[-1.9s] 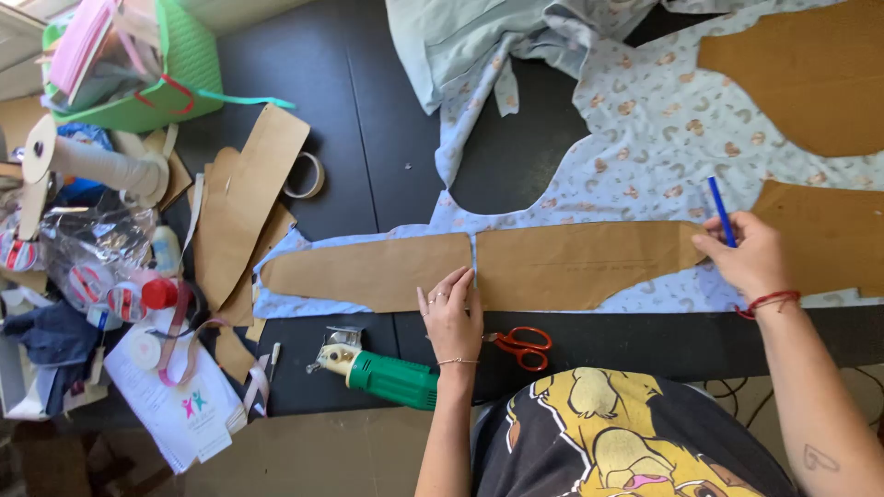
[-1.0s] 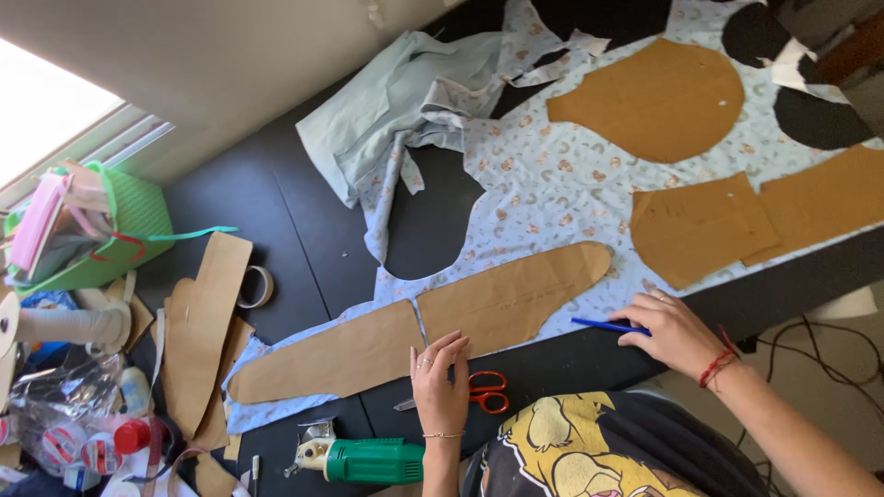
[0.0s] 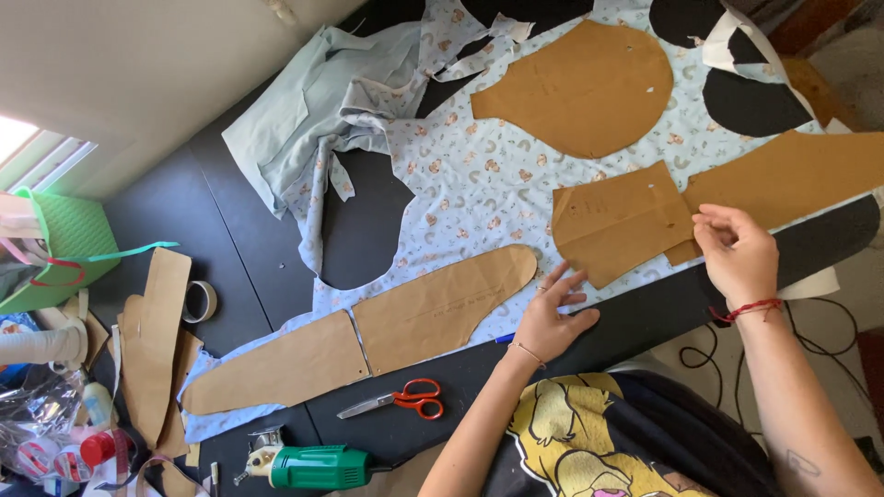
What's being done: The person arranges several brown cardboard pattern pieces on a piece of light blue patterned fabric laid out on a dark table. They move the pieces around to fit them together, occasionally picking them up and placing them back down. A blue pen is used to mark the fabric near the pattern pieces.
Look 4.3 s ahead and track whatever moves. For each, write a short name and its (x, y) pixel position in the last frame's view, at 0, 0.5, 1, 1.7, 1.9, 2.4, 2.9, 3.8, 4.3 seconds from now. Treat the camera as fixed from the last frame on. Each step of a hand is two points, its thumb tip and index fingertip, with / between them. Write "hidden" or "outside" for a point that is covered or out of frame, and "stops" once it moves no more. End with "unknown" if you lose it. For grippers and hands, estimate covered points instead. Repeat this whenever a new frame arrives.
small creased cardboard sleeve pattern: (622, 222) (598, 234) (601, 229) (594, 215) (593, 213) (592, 215) (583, 218) (605, 217) (590, 223)
left hand: (595, 313)/(586, 275) (563, 309)/(557, 281) (571, 317)/(561, 281) (520, 306)/(527, 285) (521, 306)/(527, 283) (527, 306)/(530, 282) (540, 303)/(540, 262) stops
right hand: (703, 227)/(700, 210) (687, 225)/(680, 216) (661, 225)/(664, 220) (656, 207)/(657, 200) (655, 204)/(654, 199) (747, 194)/(740, 188) (639, 223)/(653, 208) (670, 203)/(673, 180) (662, 208)/(661, 194)

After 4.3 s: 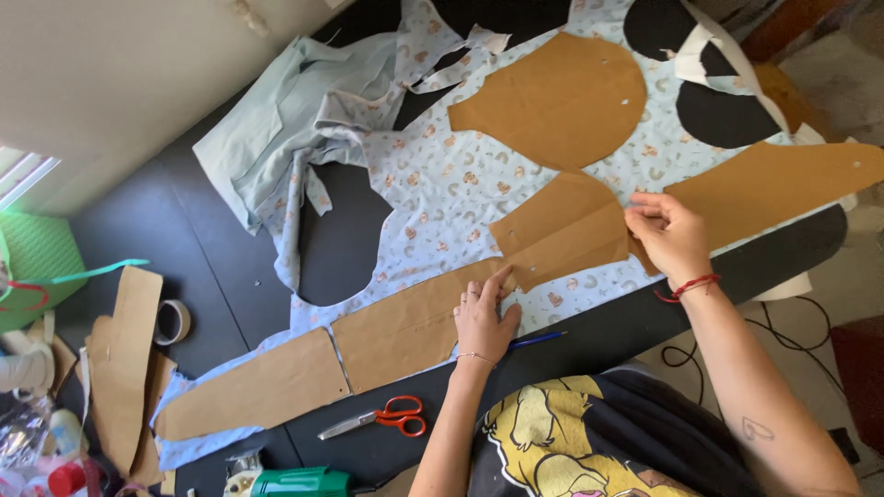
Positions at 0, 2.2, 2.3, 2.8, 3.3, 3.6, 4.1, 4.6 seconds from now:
left hand: (514, 307)/(508, 268) (422, 347)/(421, 325) (379, 355)/(373, 334) (342, 365)/(333, 350) stops

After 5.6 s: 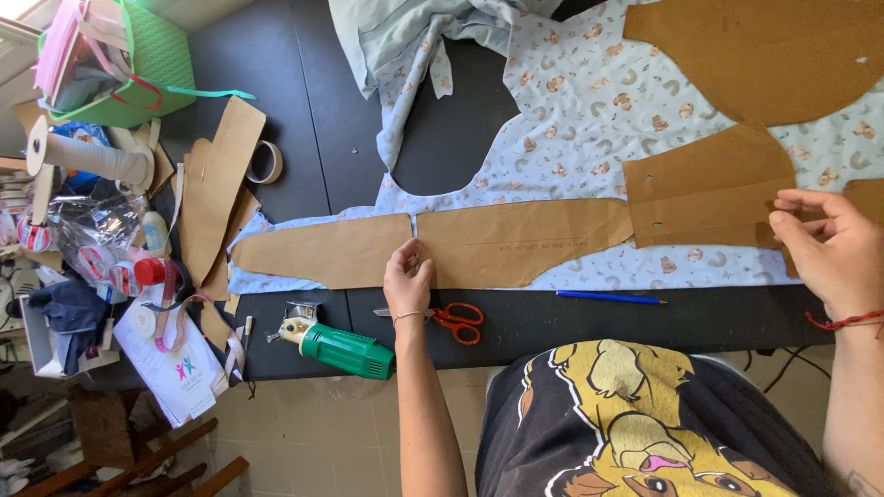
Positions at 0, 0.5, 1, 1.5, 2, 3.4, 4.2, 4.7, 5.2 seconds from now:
left hand: (426, 265)/(415, 242) (424, 263)/(412, 240) (424, 263)/(413, 237) (422, 266)/(416, 239) (442, 260)/(441, 238) (506, 24)/(488, 0) (515, 14)/(506, 5) (539, 24)/(516, 11) (568, 73)/(568, 57)
right hand: (779, 215)/(781, 194) (776, 217)/(778, 197) (788, 218)/(795, 197) (801, 216)/(808, 195) (801, 215)/(806, 193) outside outside outside outside

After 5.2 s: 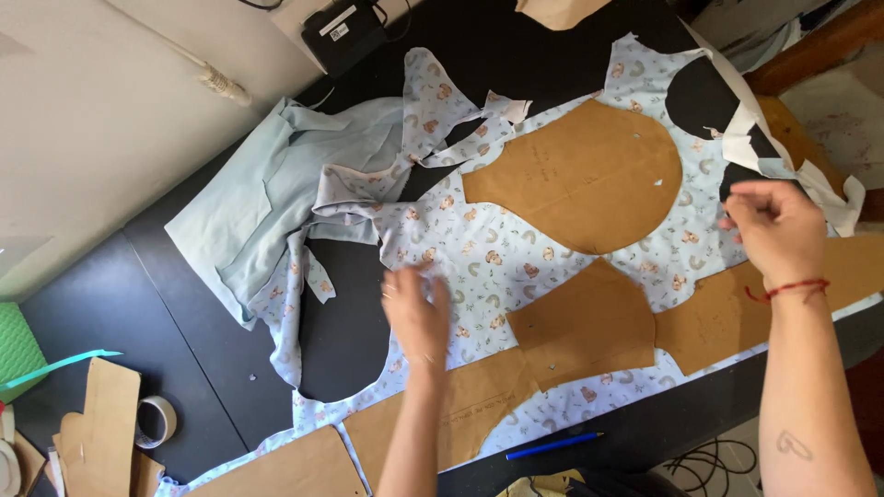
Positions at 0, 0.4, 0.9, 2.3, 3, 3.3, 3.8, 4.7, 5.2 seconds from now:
small creased cardboard sleeve pattern: (586, 327) (586, 327) (588, 339) (667, 293) (621, 302) (667, 277) (586, 295) (486, 300) (508, 311)
left hand: (434, 279)/(428, 269) (519, 347)/(504, 325) (532, 354)/(514, 339) (442, 455)/(445, 439) (459, 442)/(460, 428) (458, 445)/(459, 429) (455, 448)/(458, 424) (477, 437)/(464, 421) (479, 446)/(470, 418)
right hand: (728, 204)/(726, 199) (660, 294)/(657, 286) (647, 310)/(650, 298) (737, 262)/(734, 254) (688, 274)/(686, 264) (730, 239)/(727, 233) (651, 269)/(651, 262) (532, 257)/(531, 248) (549, 273)/(547, 264)

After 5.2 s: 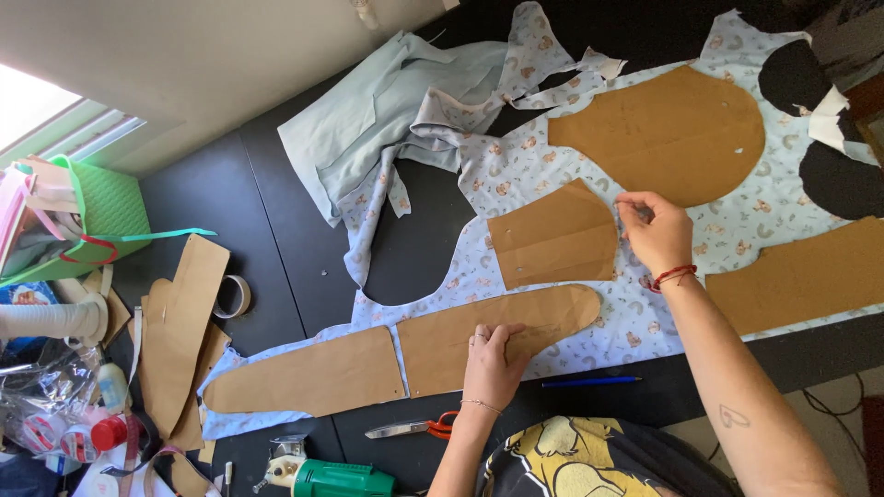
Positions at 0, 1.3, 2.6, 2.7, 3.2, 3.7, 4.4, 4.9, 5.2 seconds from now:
notched mitten-shaped cardboard pattern: (157, 311) (157, 311) (157, 311) (157, 311) (157, 311) (157, 311) (151, 317) (224, 307) (560, 286)
left hand: (526, 357)/(522, 331) (583, 421)/(572, 443) outside outside outside (213, 427)/(194, 417) (201, 321)/(204, 316) (241, 390)/(250, 382) (547, 371)/(544, 387)
right hand: (620, 209)/(619, 202) (716, 413)/(701, 393) unknown

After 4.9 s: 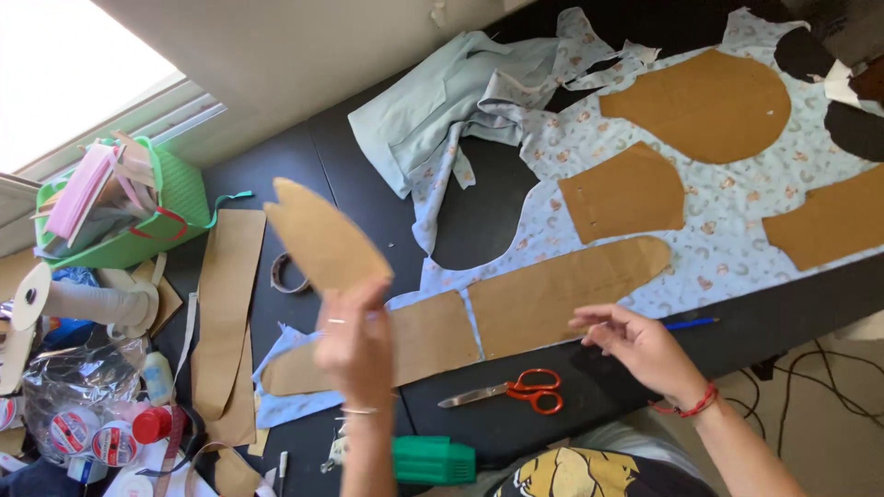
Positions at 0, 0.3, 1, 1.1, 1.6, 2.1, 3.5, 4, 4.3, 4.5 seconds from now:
small creased cardboard sleeve pattern: (623, 193) (623, 193) (623, 193) (623, 193) (623, 193) (640, 173) (437, 242) (448, 236) (460, 238) (464, 232)
notched mitten-shaped cardboard pattern: (329, 244) (645, 219) (632, 229) (630, 232) (637, 213) (593, 205) (624, 185) stops
left hand: (369, 300)/(382, 287) (659, 280)/(657, 297) (573, 196)/(588, 187) (577, 211)/(591, 194) (560, 230)/(564, 164) (591, 197)/(558, 166) (431, 264)/(417, 265) (443, 260)/(427, 260) (451, 267)/(415, 261) (468, 254)/(449, 236)
right hand: (591, 333)/(577, 315) (737, 195)/(719, 191) (711, 229)/(714, 218) (703, 228)/(706, 217) (697, 222)/(691, 215) (689, 214)/(685, 202) (703, 144)/(710, 122) (707, 172)/(707, 157) (755, 144)/(778, 127) (777, 126)/(797, 121)

